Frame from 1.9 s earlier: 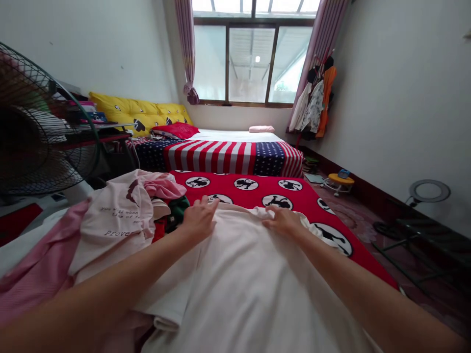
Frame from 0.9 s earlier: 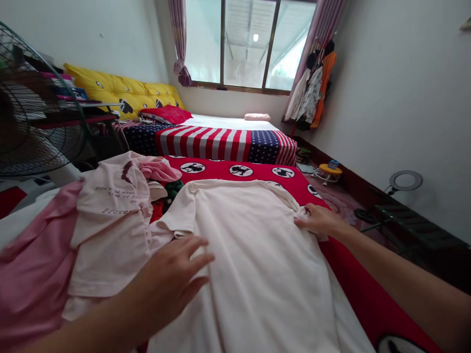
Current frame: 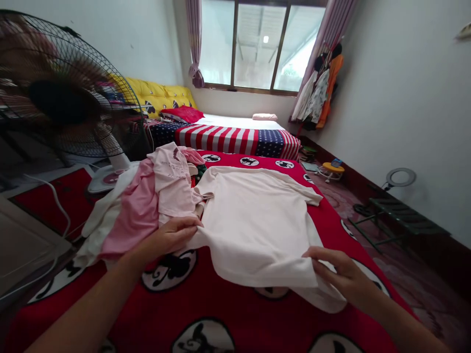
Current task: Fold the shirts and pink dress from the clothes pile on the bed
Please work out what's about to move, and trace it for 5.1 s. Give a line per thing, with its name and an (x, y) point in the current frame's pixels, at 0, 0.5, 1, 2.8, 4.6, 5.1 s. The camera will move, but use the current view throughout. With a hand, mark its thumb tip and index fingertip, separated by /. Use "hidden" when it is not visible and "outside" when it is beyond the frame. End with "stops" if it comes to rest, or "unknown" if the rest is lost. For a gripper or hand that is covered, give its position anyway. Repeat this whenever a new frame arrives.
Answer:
white T-shirt with pink print: (258, 226) (253, 239) (256, 235) (261, 211) hidden (262, 225)
left hand: (198, 232)/(204, 238) (185, 253)/(178, 253) (176, 259)/(176, 249) (249, 222)/(252, 201) unknown
right hand: (306, 264)/(301, 273) (319, 277)/(328, 277) (339, 268)/(348, 277) unknown

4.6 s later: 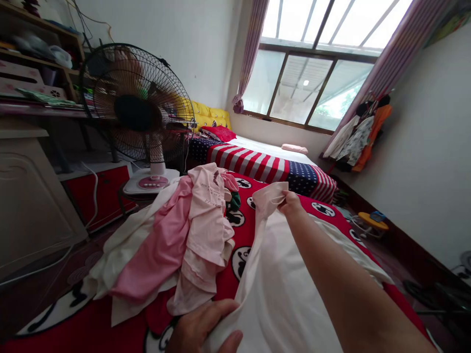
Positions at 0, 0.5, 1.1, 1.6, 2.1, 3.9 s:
white T-shirt with pink print: hidden (291, 285) (318, 317) (329, 323) (317, 279) (311, 286)

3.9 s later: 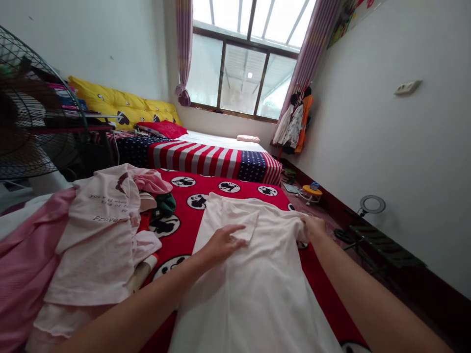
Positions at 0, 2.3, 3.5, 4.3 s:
white T-shirt with pink print: (254, 270) (230, 306) (234, 300) (232, 264)
left hand: (246, 240)/(246, 227) (228, 254)/(231, 249) (222, 312)/(223, 303) (230, 227)/(229, 211)
right hand: (295, 207)/(296, 210) outside outside (250, 204)/(248, 204)

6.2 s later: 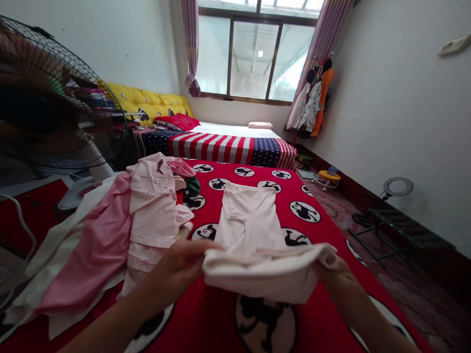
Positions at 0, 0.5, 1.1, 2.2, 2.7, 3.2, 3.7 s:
white T-shirt with pink print: (254, 240) (251, 234) (251, 233) (252, 233) (253, 216) (252, 219) (250, 209)
left hand: (220, 261)/(227, 257) (231, 222)/(223, 206) (223, 287)/(230, 254) (230, 240)/(238, 232) (245, 182)/(243, 180) (239, 184)/(235, 179) (248, 217)/(243, 198)
right hand: (304, 257)/(287, 255) (270, 229)/(269, 225) (289, 282)/(288, 255) (276, 247)/(271, 225) (268, 189)/(268, 188) (266, 188)/(268, 186) (254, 214)/(252, 202)

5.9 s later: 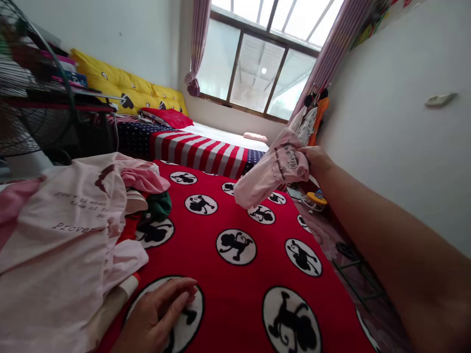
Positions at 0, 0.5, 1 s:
white T-shirt with pink print: (272, 169) (275, 190) (276, 208)

